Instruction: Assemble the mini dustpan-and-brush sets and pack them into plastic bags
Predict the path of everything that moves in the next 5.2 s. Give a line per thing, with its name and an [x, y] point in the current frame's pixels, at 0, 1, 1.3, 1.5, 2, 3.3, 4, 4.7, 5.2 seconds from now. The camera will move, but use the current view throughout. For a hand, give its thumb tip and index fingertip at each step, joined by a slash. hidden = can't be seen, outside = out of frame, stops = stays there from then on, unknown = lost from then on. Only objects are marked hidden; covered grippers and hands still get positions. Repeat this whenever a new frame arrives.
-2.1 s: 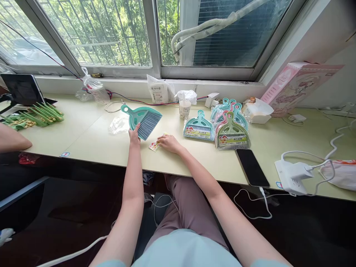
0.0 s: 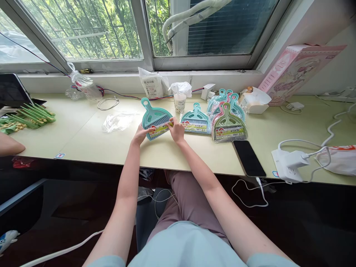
teal dustpan and brush set: [155, 119] [155, 118] [155, 119] [156, 120] [157, 120] [160, 125] [154, 128] [156, 121] [158, 119]
clear plastic bag: [118, 122] [118, 122] [118, 122] [118, 122] [118, 122] [131, 123] [127, 113] [144, 103] [150, 105]
left hand: [155, 128]/[152, 120] [154, 127]/[151, 119] [154, 128]/[152, 120] [155, 128]/[154, 120] [153, 124]/[153, 120] [145, 126]/[142, 123] [138, 121]/[141, 120] [141, 119]/[144, 120] [146, 120]/[148, 122]
right hand: [167, 123]/[169, 121] [170, 120]/[177, 117] [161, 125]/[164, 124] [161, 126]/[163, 126] [162, 125]/[163, 125] [165, 126]/[167, 126] [161, 128]/[163, 127] [162, 124]/[165, 124] [163, 123]/[166, 123]

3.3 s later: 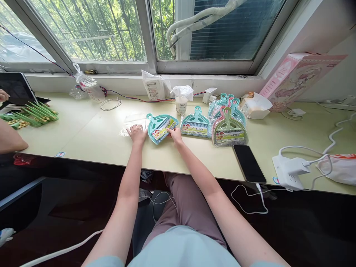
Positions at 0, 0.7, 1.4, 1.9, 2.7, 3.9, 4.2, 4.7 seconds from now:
clear plastic bag: [132, 125] [128, 114] [146, 105] [152, 107] [157, 112] [160, 115] [165, 117] [164, 116]
left hand: [146, 128]/[143, 125] [139, 122]/[142, 121] [142, 121]/[145, 121] [147, 122]/[149, 124] [156, 126]/[154, 118] [160, 133]/[155, 120] [164, 134]/[158, 118] [164, 126]/[155, 117]
right hand: [166, 129]/[168, 128] [162, 130]/[163, 130] [163, 126]/[166, 126] [164, 126]/[167, 125] [165, 127]/[168, 126] [172, 122]/[178, 119] [175, 122]/[182, 120] [174, 122]/[183, 117]

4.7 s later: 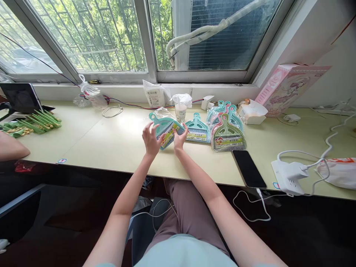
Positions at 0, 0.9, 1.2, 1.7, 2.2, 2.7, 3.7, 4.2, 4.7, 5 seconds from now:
teal dustpan and brush set: [166, 128] [171, 125] [174, 123] [175, 122] [175, 123] [165, 120] [174, 120] [167, 123] stops
colorful paper label card: [170, 134] [173, 131] [176, 130] [176, 130] [177, 129] [167, 126] [176, 126] [170, 128] stops
clear plastic bag: [165, 123] [170, 121] [173, 121] [173, 121] [174, 121] [165, 119] [174, 120] [167, 123] stops
left hand: [165, 133]/[156, 124] [167, 131]/[169, 128] [164, 134]/[167, 133] [159, 122]/[158, 120] [171, 131]/[167, 128] [161, 129]/[159, 126] [164, 130]/[171, 129] [167, 134]/[165, 130] stops
right hand: [174, 129]/[183, 123] [178, 127]/[188, 123] [186, 124]/[192, 122] [187, 125]/[192, 123] [187, 126]/[194, 123] [172, 127]/[187, 121] unknown

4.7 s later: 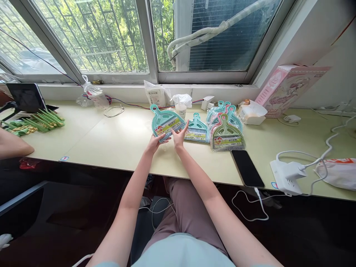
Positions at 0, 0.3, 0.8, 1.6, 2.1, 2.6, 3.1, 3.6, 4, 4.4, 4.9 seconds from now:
teal dustpan and brush set: [166, 123] [166, 123] [166, 124] [162, 123] [149, 131] [154, 134] [153, 133] [154, 134] [151, 129] [185, 122] [195, 128]
colorful paper label card: [169, 128] [169, 127] [169, 128] [164, 126] [151, 133] [155, 136] [154, 137] [154, 139] [152, 135] [186, 129] [190, 134]
clear plastic bag: [166, 123] [166, 123] [166, 124] [162, 123] [149, 131] [154, 134] [153, 133] [154, 134] [151, 129] [185, 122] [195, 128]
left hand: [166, 134]/[165, 129] [166, 134]/[165, 129] [168, 135]/[166, 129] [161, 133]/[160, 128] [145, 139]/[145, 134] [150, 143]/[150, 138] [149, 144]/[147, 132] [154, 151]/[143, 135] [141, 137]/[130, 129] [171, 132]/[172, 126] [179, 131]/[180, 129]

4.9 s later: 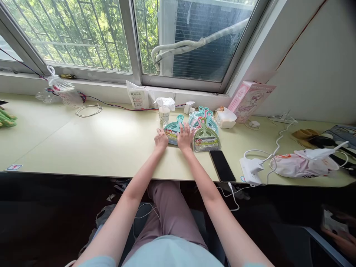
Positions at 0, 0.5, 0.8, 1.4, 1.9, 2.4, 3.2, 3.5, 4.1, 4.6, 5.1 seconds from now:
green dustpan and brush set: [205, 136] [205, 136] [205, 136] [205, 136] [205, 136] [205, 136] [206, 132] [205, 132] [186, 128] [144, 131] [142, 127]
clear plastic wrapper bag: [205, 138] [205, 138] [205, 138] [205, 138] [205, 138] [205, 138] [205, 134] [205, 134] [186, 130] [144, 133] [143, 130]
colorful paper label card: [206, 142] [206, 142] [206, 142] [206, 142] [206, 142] [206, 142] [206, 139] [205, 138] [187, 134] [144, 137] [144, 132]
left hand: [162, 134]/[163, 132] [165, 132]/[164, 131] [165, 132]/[164, 132] [168, 130]/[165, 130] [155, 126]/[154, 123] [145, 134]/[149, 133] [153, 139]/[156, 138] [154, 139]/[157, 138] [162, 134]/[166, 132] [139, 134]/[137, 130] [137, 134]/[136, 128]
right hand: [179, 133]/[180, 124] [172, 129]/[173, 121] [173, 129]/[173, 122] [174, 128]/[174, 121] [168, 133]/[164, 127] [175, 141]/[169, 137] [217, 137]/[221, 136] [220, 136]/[219, 137] [205, 125]/[202, 126] [150, 134]/[148, 133] [152, 134]/[155, 134]

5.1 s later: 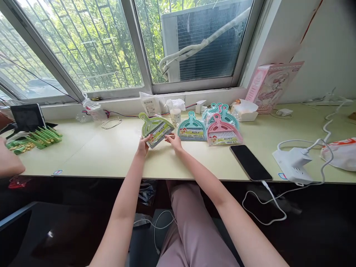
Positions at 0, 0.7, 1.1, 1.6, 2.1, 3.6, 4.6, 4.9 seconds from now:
green dustpan and brush set: [156, 129] [160, 129] [160, 131] [157, 135] [153, 139] [161, 133] [160, 133] [159, 136]
clear plastic wrapper bag: [156, 131] [161, 132] [161, 134] [156, 137] [151, 138] [121, 134] stops
colorful paper label card: [158, 133] [162, 134] [162, 136] [159, 140] [158, 143] [165, 136] [169, 151] [169, 151]
left hand: [152, 136]/[150, 131] [150, 131]/[155, 132] [144, 132]/[152, 134] [140, 135]/[147, 133] [138, 138]/[143, 134] [136, 133]/[137, 130] [155, 141]/[153, 136] [153, 139]/[152, 135]
right hand: [165, 135]/[168, 134] [166, 135]/[168, 135] [167, 136]/[169, 135] [163, 139]/[166, 137] [160, 140]/[164, 137] [168, 136]/[170, 134] [161, 136]/[161, 131] [161, 133]/[162, 132]

